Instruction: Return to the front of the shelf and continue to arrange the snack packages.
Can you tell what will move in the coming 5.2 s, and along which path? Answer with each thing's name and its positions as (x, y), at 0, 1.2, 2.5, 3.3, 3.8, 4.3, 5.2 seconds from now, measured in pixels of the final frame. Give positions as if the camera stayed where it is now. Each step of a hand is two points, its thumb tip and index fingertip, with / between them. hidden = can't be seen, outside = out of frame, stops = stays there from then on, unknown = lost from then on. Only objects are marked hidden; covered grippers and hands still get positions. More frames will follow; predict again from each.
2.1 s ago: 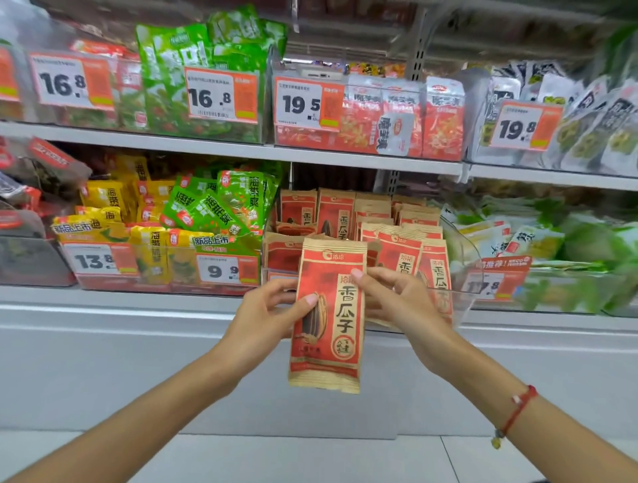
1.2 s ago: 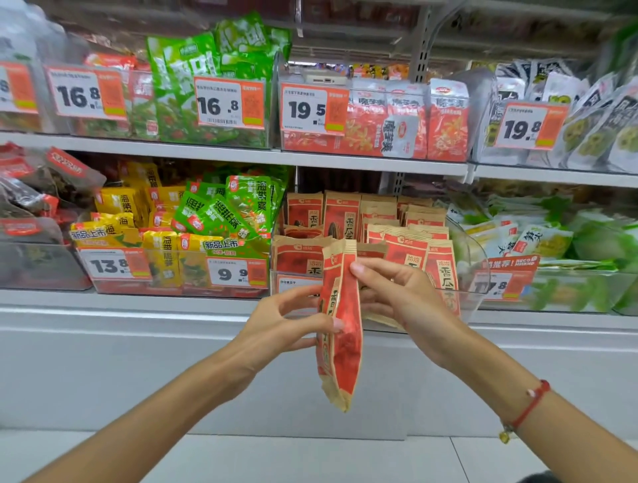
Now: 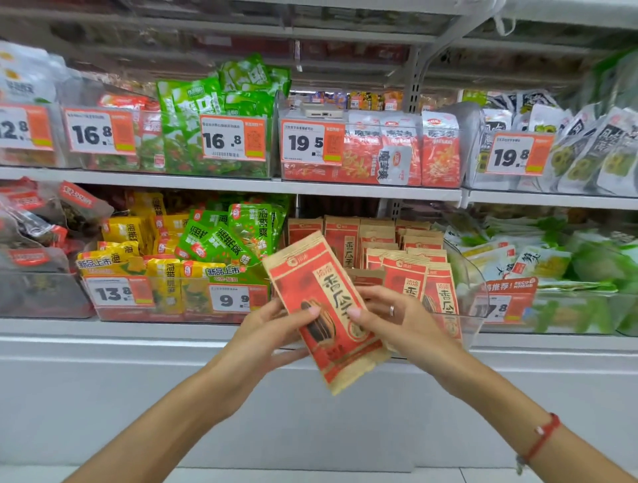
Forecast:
red and tan sunflower seed packet: (325, 312) (334, 330) (299, 277) (365, 204) (336, 258) (329, 265) hidden
left hand: (322, 313)/(326, 301) (356, 339)/(327, 301) (304, 278)/(300, 261) (252, 258)/(258, 256) (257, 263)/(258, 266) (260, 266)/(263, 260) (265, 261)/(264, 260)
right hand: (348, 310)/(339, 291) (354, 302)/(336, 287) (330, 326)/(323, 296) (391, 200)/(390, 186) (348, 256)/(346, 249) (334, 263)/(329, 263) (353, 235)/(341, 225)

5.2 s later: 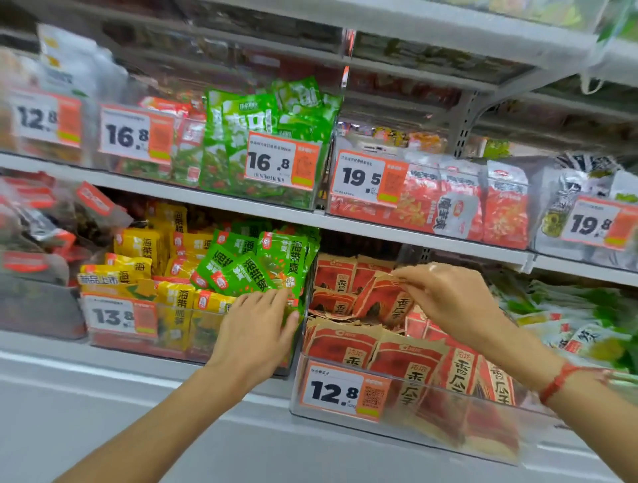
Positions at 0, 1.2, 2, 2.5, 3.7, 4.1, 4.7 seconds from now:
red and tan sunflower seed packet: (386, 301) (406, 455) (397, 431) (374, 386) (383, 385) (387, 434) (374, 392)
left hand: (298, 308)/(292, 302) (436, 462)/(378, 377) (420, 456)/(388, 362) (410, 394)/(343, 332) (382, 373)/(369, 353) (416, 441)/(391, 394) (430, 419)/(359, 341)
right hand: (403, 289)/(390, 276) (423, 400)/(426, 397) (434, 443)/(412, 407) (406, 427)/(407, 383) (386, 477)/(407, 380) (424, 465)/(387, 419) (416, 473)/(403, 399)

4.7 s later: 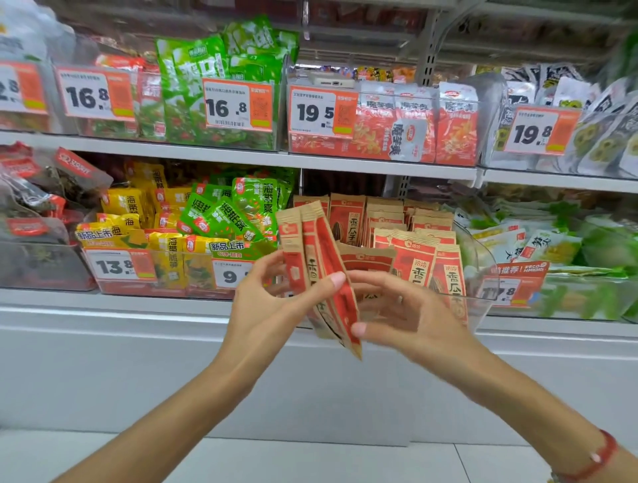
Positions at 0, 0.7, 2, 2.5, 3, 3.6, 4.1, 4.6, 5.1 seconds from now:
red and tan sunflower seed packet: (321, 279) (344, 270) (387, 165) (346, 229) (342, 246) (350, 240) stops
red and tan sunflower seed packet: (347, 220) (347, 220) (347, 220) (347, 220) (347, 220) (311, 211) (351, 172) hidden (359, 326)
left hand: (352, 282)/(310, 246) (327, 284)/(306, 253) (266, 236)/(268, 220) (268, 239)/(265, 235) (269, 243)/(267, 235) (268, 245)/(267, 237) (245, 223)/(252, 211) (321, 269)/(344, 282) (331, 297)/(336, 295)
right hand: (348, 323)/(338, 277) (370, 287)/(371, 255) (417, 150)/(420, 127) (353, 215)/(342, 210) (334, 240)/(334, 246) (344, 214)/(338, 214) (407, 171)/(400, 151) (356, 259)/(343, 237) (359, 279)/(346, 277)

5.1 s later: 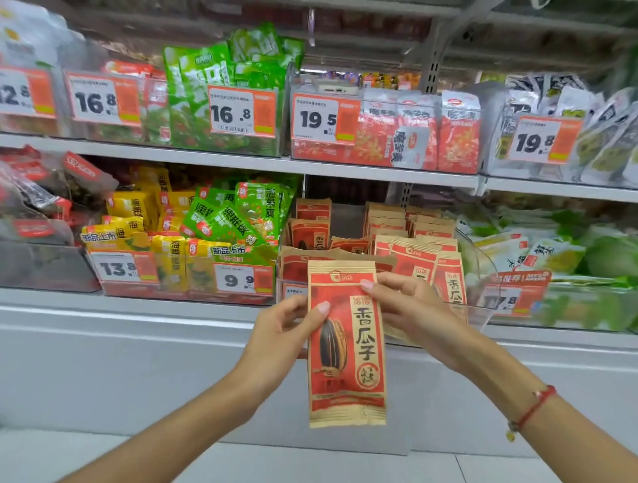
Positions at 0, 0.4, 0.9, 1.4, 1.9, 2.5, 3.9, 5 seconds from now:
red and tan sunflower seed packet: (346, 342) (344, 325) (332, 290) (337, 349) (309, 270) (323, 289) (327, 285) (318, 264)
left hand: (330, 303)/(335, 301) (325, 310)/(330, 312) (345, 297)/(308, 263) (345, 337)/(342, 309) (324, 261)/(296, 244) (313, 289)/(298, 279) (340, 276)/(308, 254) (306, 271)/(314, 252)
right hand: (358, 286)/(346, 283) (364, 282)/(355, 279) (332, 312)/(343, 288) (357, 288)/(350, 284) (334, 308)/(322, 271) (339, 312)/(349, 264) (324, 326)/(337, 266) (323, 325)/(322, 280)

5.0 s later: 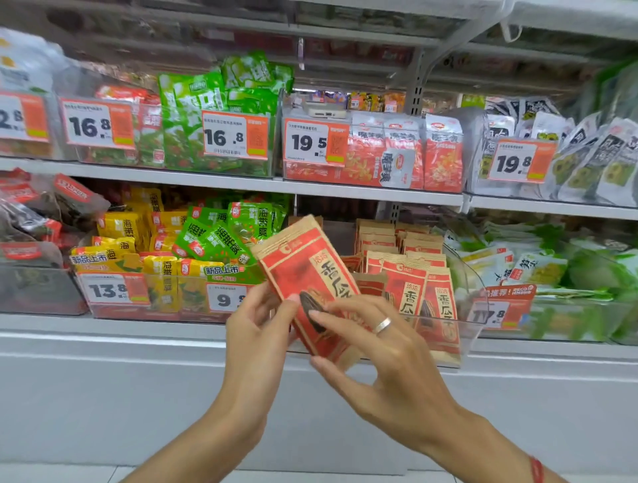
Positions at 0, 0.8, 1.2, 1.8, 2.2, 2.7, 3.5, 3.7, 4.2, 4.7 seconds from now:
red and tan sunflower seed packet: (311, 289) (372, 198) (339, 235) (338, 233) (336, 253) (332, 251) hidden hidden hidden hidden
red and tan sunflower seed packet: hidden hidden hidden hidden hidden hidden (393, 305) (395, 301) (395, 306) (352, 315)
left hand: (300, 292)/(306, 273) (252, 261)/(248, 262) (254, 271)/(248, 268) (253, 272)/(250, 269) (254, 272)/(249, 268) (253, 273)/(250, 269) (361, 275)/(349, 248) (361, 278)/(347, 248) (349, 275)/(345, 257) (345, 277)/(343, 262)
right hand: (317, 346)/(315, 302) (387, 197)/(384, 186) (349, 227)/(339, 221) (356, 223)/(342, 216) (345, 244)/(332, 244) (338, 252)/(332, 246) (396, 276)/(392, 248) (403, 265)/(392, 253) (399, 279)/(398, 264) (375, 273)/(379, 256)

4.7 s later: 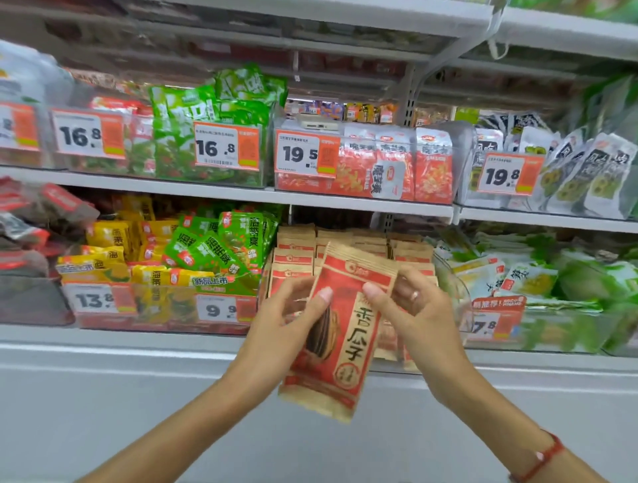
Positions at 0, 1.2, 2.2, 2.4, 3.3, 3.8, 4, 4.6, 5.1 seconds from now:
red and tan sunflower seed packet: (338, 331) (321, 331) (301, 312) (308, 317) (315, 317) (334, 351) (302, 307) (338, 288) (325, 302)
left hand: (331, 291)/(330, 276) (335, 332)/(293, 285) (309, 308)/(294, 295) (331, 314)/(308, 301) (329, 319)/(326, 308) (354, 358)/(344, 330) (340, 313)/(307, 299) (327, 299)/(309, 280) (319, 297)/(314, 283)
right hand: (361, 288)/(365, 271) (322, 358)/(333, 326) (325, 360)/(321, 317) (334, 343)/(329, 308) (324, 365)/(321, 322) (352, 311)/(342, 302) (313, 362)/(319, 305) (363, 312)/(367, 278) (350, 331)/(345, 305)

